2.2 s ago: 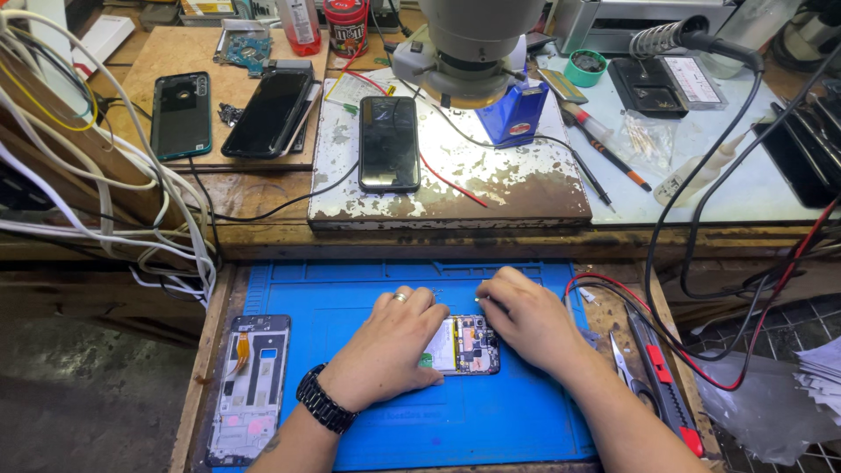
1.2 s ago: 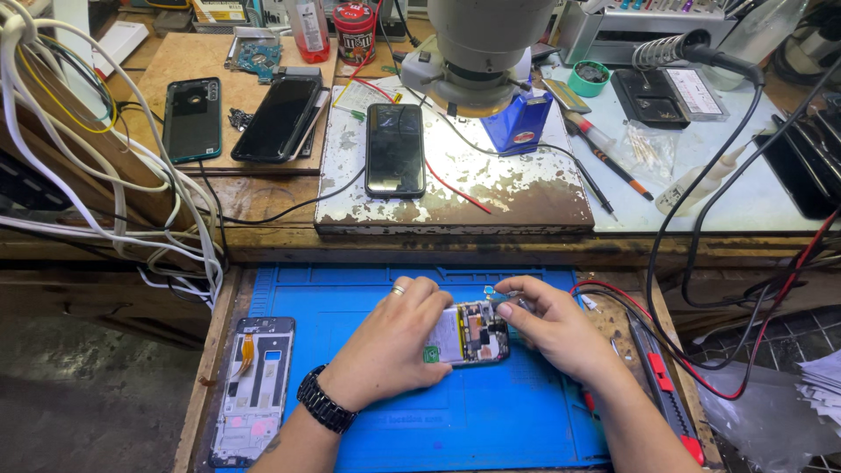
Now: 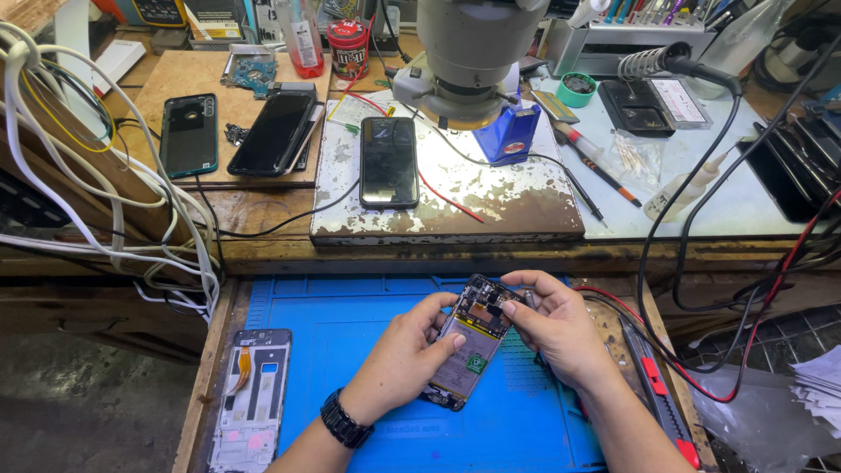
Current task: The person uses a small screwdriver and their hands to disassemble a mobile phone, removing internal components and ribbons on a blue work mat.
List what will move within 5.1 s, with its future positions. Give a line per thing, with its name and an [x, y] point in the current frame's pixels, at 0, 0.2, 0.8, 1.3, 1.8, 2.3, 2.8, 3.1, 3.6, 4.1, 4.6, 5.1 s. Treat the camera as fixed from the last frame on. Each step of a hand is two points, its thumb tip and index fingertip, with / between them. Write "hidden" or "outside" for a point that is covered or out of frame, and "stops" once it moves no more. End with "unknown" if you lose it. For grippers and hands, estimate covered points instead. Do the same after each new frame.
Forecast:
opened smartphone with exposed circuit board: [470, 342] [470, 338] [468, 330] [464, 325] [466, 329] [474, 333] [476, 337] [474, 337] [470, 336] stops
small precision screwdriver: hidden hidden [547, 304] [541, 307] [535, 310] [529, 313] [529, 313] [526, 312] [533, 314] hidden hidden hidden
left hand: [464, 338]/[467, 306] [461, 334]/[467, 314] [457, 324]/[464, 308] [455, 322]/[457, 304] [457, 324]/[459, 306] [464, 332]/[466, 313] [465, 333]/[468, 316] [463, 331]/[466, 313] stops
right hand: [506, 306]/[501, 282] [506, 311]/[501, 279] [518, 302]/[519, 292] [491, 317]/[489, 305] [490, 318]/[490, 304] [500, 313]/[507, 272] [498, 315]/[505, 277] [497, 315]/[503, 274] [504, 312]/[512, 274] [487, 322]/[489, 306] [490, 323]/[493, 315] [496, 321]/[501, 314]

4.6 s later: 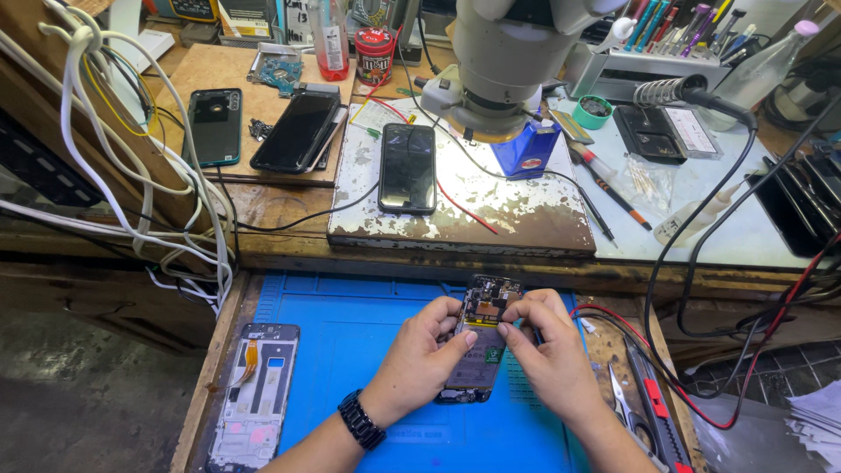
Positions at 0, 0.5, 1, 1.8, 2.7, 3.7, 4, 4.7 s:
opened smartphone with exposed circuit board: [480, 339] [480, 339] [479, 340] [483, 340] [486, 341] [472, 322] [471, 322] [458, 327]
gray phone battery with yellow edges: [476, 356] [476, 357] [476, 358] [479, 360] [482, 360] [470, 340] [468, 339] [460, 343]
left hand: [473, 334]/[478, 318] [472, 333]/[478, 319] [475, 336]/[479, 318] [478, 339]/[483, 319] [482, 343]/[486, 323] [466, 317]/[473, 302] [458, 309]/[478, 302] [425, 290]/[474, 295]
right hand: [502, 330]/[505, 323] [507, 329]/[513, 323] [496, 333]/[498, 318] [497, 336]/[500, 319] [496, 339]/[502, 327] [489, 338]/[501, 327] [491, 336]/[496, 326] [486, 336]/[490, 344]

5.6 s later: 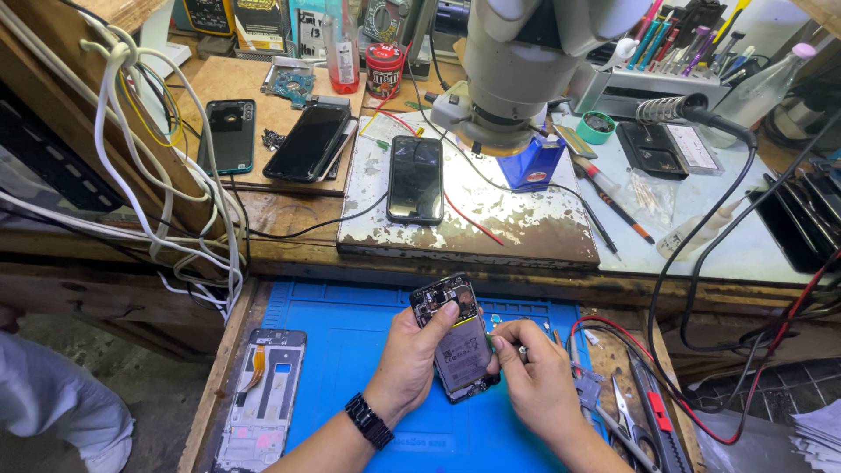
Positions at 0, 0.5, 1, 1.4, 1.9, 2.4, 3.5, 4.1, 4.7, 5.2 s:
small precision screwdriver: [522, 352] [521, 355] [522, 352] [520, 354] [519, 352] [518, 354] [519, 355] [510, 359] [519, 351] [511, 386]

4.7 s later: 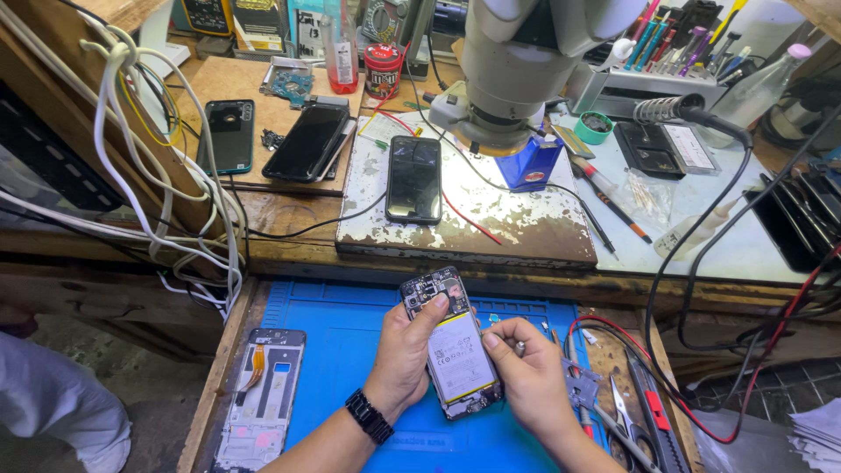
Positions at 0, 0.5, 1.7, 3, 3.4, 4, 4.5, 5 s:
opened smartphone with exposed circuit board: [451, 342] [452, 342] [450, 339] [452, 342] [453, 340] [458, 331] [482, 338] [485, 335]
gray phone battery with yellow edges: [459, 357] [459, 358] [457, 355] [457, 358] [458, 357] [467, 346] [495, 346] [495, 341]
small precision screwdriver: [518, 348] [509, 383] [504, 388] [502, 401] [500, 402] [530, 342] [548, 341] [535, 335]
left hand: [442, 297]/[455, 299] [441, 299]/[456, 301] [443, 296]/[456, 297] [444, 299]/[460, 297] [444, 299]/[459, 298] [447, 304]/[460, 296] [463, 329]/[473, 320] [461, 327]/[457, 319]
right hand: [488, 337]/[484, 339] [492, 334]/[492, 341] [492, 333]/[490, 340] [494, 337]/[491, 346] [492, 337]/[490, 345] [498, 331]/[493, 331] [520, 328]/[520, 325] [509, 325]/[514, 325]

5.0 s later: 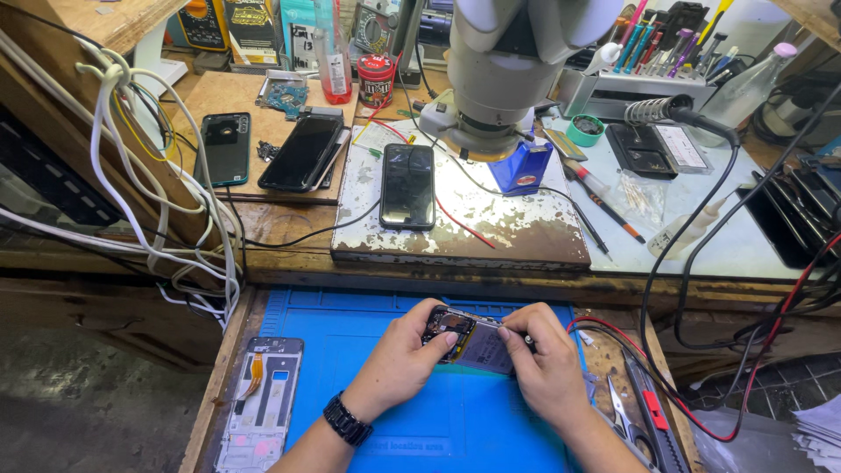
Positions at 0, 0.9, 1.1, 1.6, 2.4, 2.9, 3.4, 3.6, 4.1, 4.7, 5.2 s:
opened smartphone with exposed circuit board: [481, 342] [479, 340] [476, 331] [491, 334] [489, 364] [477, 379] [476, 389] [475, 390] [471, 390] [463, 365] [454, 342]
gray phone battery with yellow edges: [490, 347] [486, 347] [488, 335] hidden hidden [482, 373] [482, 379] [481, 380] [476, 366] [529, 331] [502, 341]
small precision screwdriver: [530, 340] [534, 345] [536, 357] [540, 385] hidden hidden hidden hidden hidden [536, 385] [528, 352]
left hand: [457, 335]/[453, 326] [455, 334]/[455, 325] [450, 334]/[450, 323] [466, 357]/[475, 330] [487, 362]/[500, 330] [480, 339]/[490, 345] [474, 342]/[486, 354] [474, 341]/[485, 355] [470, 333]/[490, 342] [442, 309]/[483, 321] [461, 337]/[460, 295]
right hand: [504, 331]/[509, 331] [504, 334]/[507, 328] [508, 338]/[518, 311] [531, 317]/[512, 338] [499, 347]/[501, 367] [487, 353]/[492, 377] [482, 359]/[487, 378] [482, 358]/[490, 379] [492, 350]/[499, 370] [565, 322]/[562, 342] [506, 344]/[514, 352]

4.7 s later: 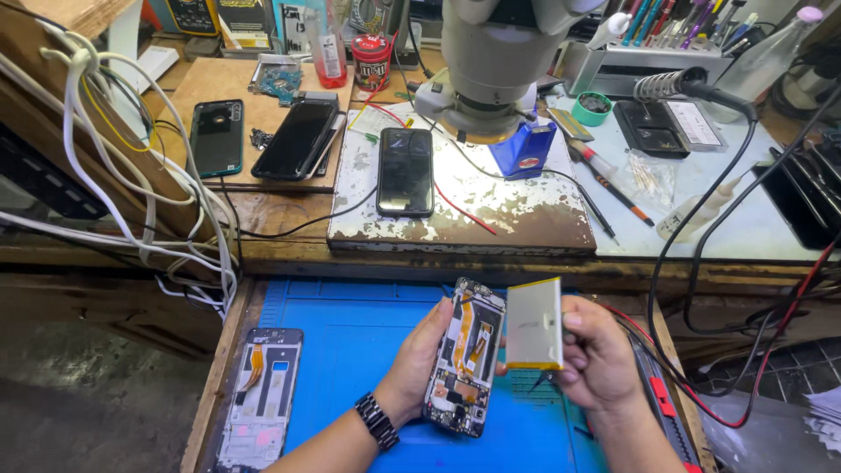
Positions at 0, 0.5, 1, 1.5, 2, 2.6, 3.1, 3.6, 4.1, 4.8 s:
opened smartphone with exposed circuit board: [467, 357] [457, 334] [451, 327] [456, 320] [456, 322] [442, 312] [496, 324] [497, 361] [491, 339] [495, 339]
gray phone battery with yellow edges: [535, 325] [506, 334] [528, 323] [519, 345] [519, 345] [519, 345] [519, 345] [519, 345] [519, 345] hidden
small precision screwdriver: [543, 377] [534, 343] [557, 339] [524, 353] hidden hidden [591, 315] [571, 323] [577, 323] hidden
left hand: [445, 300]/[487, 312] [464, 328]/[464, 285] [453, 330]/[458, 282] [456, 329]/[459, 283] [456, 328]/[457, 279] [444, 306]/[443, 285] [435, 311]/[465, 298] [495, 363]/[505, 335] [482, 344]/[489, 314] [488, 348]/[495, 316]
right hand: [573, 313]/[570, 333] [511, 335]/[520, 342] [532, 329]/[542, 335] [490, 343]/[494, 324] [499, 351]/[492, 336] [478, 358]/[487, 311] [557, 306]/[556, 281] [534, 320]/[535, 298] [541, 312]/[547, 289] [514, 333]/[516, 312]

